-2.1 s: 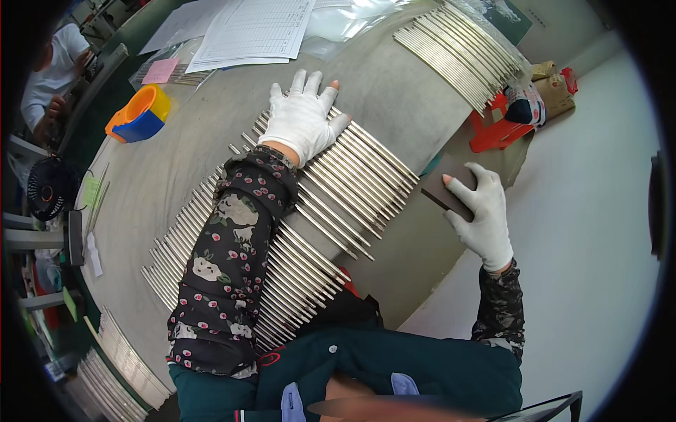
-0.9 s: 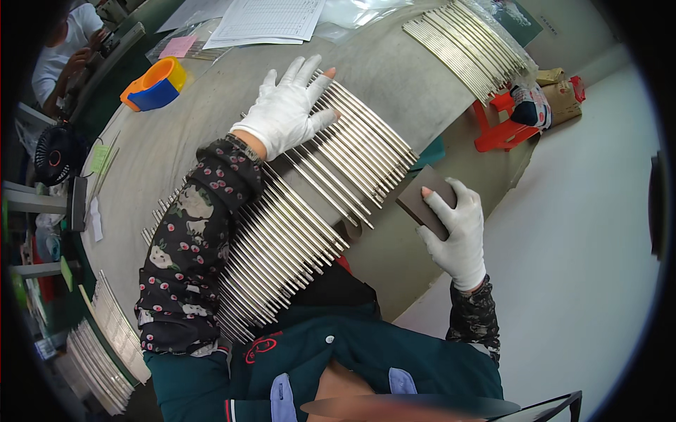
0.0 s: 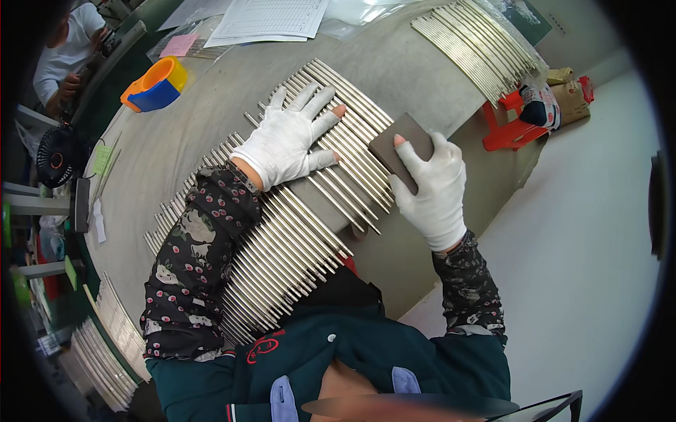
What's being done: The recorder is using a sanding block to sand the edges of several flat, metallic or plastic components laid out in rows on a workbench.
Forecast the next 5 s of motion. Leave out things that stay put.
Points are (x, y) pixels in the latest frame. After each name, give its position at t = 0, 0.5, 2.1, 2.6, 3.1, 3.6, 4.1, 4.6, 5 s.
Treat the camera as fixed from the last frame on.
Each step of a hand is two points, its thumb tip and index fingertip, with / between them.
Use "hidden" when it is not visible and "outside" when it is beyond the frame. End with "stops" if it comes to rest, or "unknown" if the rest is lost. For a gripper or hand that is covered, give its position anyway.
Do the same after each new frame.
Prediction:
dark brown sanding block: (402, 151) (426, 171) (438, 192) (409, 148) (425, 181) (397, 153) (436, 190) (414, 183) (437, 199)
batch of shiny metal rods: (340, 139) (341, 140) hidden (351, 135) (347, 135) (347, 133) (350, 135) stops
right hand: (402, 181)/(404, 142) (417, 189)/(418, 154) (436, 215)/(441, 182) (405, 174)/(409, 136) (420, 208)/(425, 170) (398, 183)/(394, 146) (430, 215)/(436, 180) (412, 206)/(411, 169) (435, 224)/(436, 190)

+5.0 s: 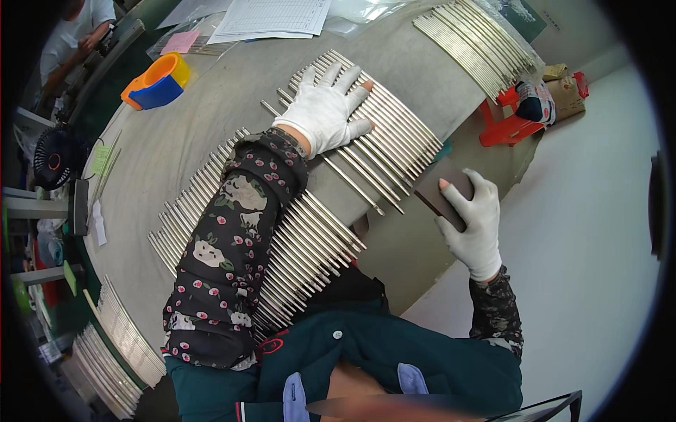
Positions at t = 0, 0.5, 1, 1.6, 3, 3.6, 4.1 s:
dark brown sanding block: (445, 192) (404, 161) (420, 215) (429, 186) (449, 213) (461, 197) (470, 174)
batch of shiny metal rods: (359, 129) (358, 128) (366, 129) (359, 121) (368, 114) stops
left hand: (370, 125)/(364, 83) (369, 123)/(365, 80) (367, 117)/(368, 60) (327, 169)/(332, 110) (366, 132)/(362, 87) (393, 118)/(388, 79) (389, 127)/(382, 83)
right hand: (442, 217)/(443, 182) (400, 192)/(399, 151) (415, 241)/(420, 207) (420, 214)/(431, 177) (441, 235)/(451, 202) (453, 220)/(465, 185) (460, 196)/(475, 163)

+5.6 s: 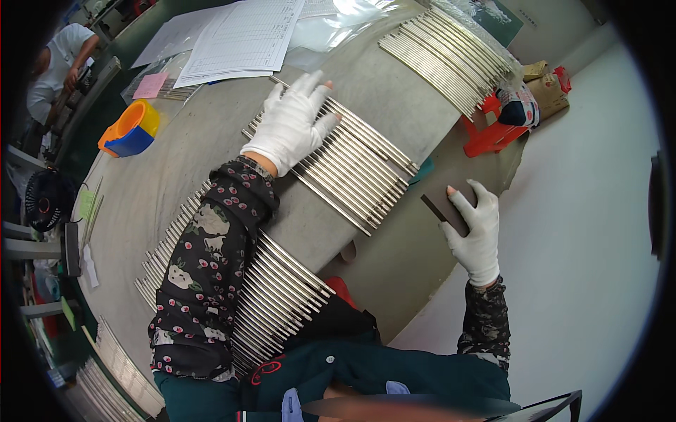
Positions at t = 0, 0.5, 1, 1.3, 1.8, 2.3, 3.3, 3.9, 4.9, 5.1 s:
dark brown sanding block: (451, 205) (448, 213) (454, 198) (443, 167) (423, 149) (455, 189) (431, 169) (414, 154) (406, 146) (425, 164)
left hand: (335, 117)/(326, 84) (301, 100)/(280, 80) (362, 161)/(357, 111) (373, 163)/(368, 117) (371, 171)/(365, 119) (374, 174)/(365, 120) (366, 180)/(359, 126) stops
right hand: (447, 225)/(452, 191) (442, 237)/(451, 205) (448, 220)/(460, 188) (437, 191)/(447, 156) (420, 175)/(421, 142) (451, 210)/(456, 178) (427, 196)/(434, 160) (415, 180)/(414, 145) (407, 173)/(404, 138) (424, 191)/(424, 155)

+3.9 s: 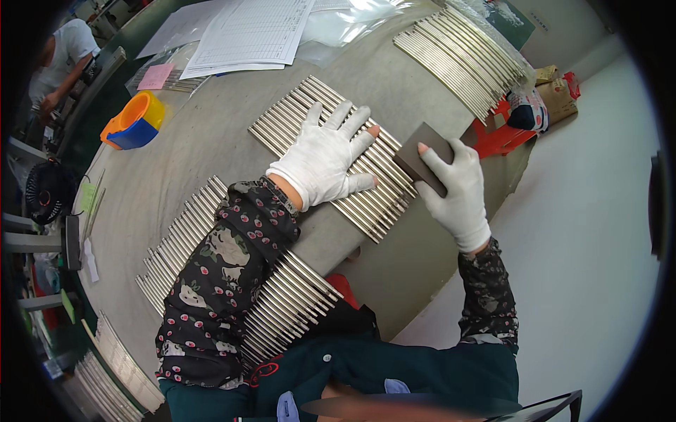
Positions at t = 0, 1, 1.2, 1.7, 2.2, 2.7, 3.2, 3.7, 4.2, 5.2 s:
dark brown sanding block: (424, 156) (415, 148) (434, 167) (402, 138) (461, 194) (445, 219) (435, 233) (400, 254) (411, 253) (386, 227)
batch of shiny metal rods: (263, 255) (263, 255) (263, 255) (263, 255) (263, 255) (263, 255) (274, 245) (298, 220) stops
left hand: (372, 181)/(370, 126) (372, 181)/(371, 123) (372, 180)/(368, 123) (368, 178)/(365, 123) (373, 178)/(369, 122) (353, 180)/(352, 114) (268, 263)/(272, 204) (279, 189)/(274, 134) (282, 205)/(283, 150) (288, 210)/(284, 148)
right hand: (424, 183)/(424, 147) (415, 175)/(414, 139) (432, 194)/(433, 157) (405, 166)/(402, 131) (455, 218)/(461, 186) (441, 243)/(447, 214) (433, 256)/(438, 226) (399, 279)/(401, 250) (409, 279)/(412, 248) (385, 251)/(382, 217)

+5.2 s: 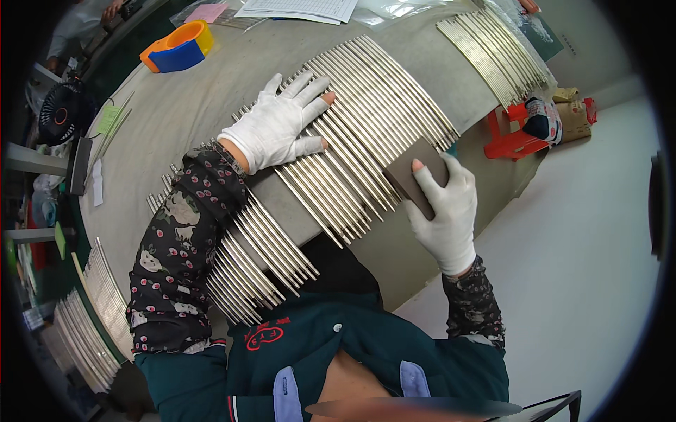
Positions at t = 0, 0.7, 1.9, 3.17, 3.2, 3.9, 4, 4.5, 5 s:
dark brown sanding block: (416, 175) (411, 187) (418, 164) (387, 204) (380, 196) (390, 198) (366, 169) (386, 201) (398, 207)
batch of shiny metal rods: (333, 160) (328, 164) (330, 160) (322, 161) stops
left hand: (324, 147)/(329, 92) (316, 155)/(321, 98) (328, 146)/(330, 91) (283, 144)/(277, 93) (283, 144)/(276, 93) (297, 140)/(286, 89) (294, 140)/(284, 88) (285, 149)/(278, 95) (286, 143)/(280, 94)
right hand: (411, 201)/(416, 163) (406, 213)/(411, 175) (411, 189)/(418, 148) (383, 227)/(387, 188) (380, 224)/(381, 185) (386, 223)/(387, 185) (367, 201)/(367, 159) (383, 230)/(383, 190) (395, 236)/(396, 195)

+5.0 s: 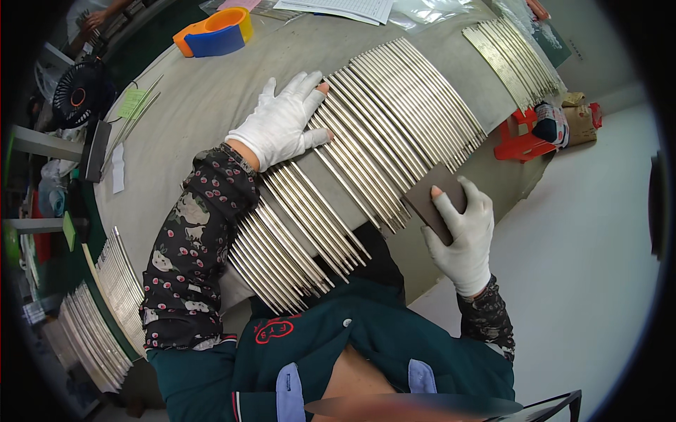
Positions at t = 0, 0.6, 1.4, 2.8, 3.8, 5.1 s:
dark brown sanding block: (435, 200) (457, 203) (421, 205) (440, 235) (412, 216) (417, 215)
batch of shiny metal rods: (361, 153) (362, 154) (362, 155) (361, 156) (349, 160) (353, 164)
right hand: (430, 228)/(435, 189) (448, 228)/(460, 190) (412, 235)/(422, 196) (433, 260)/(440, 225) (404, 241)/(410, 205) (410, 244)/(416, 206)

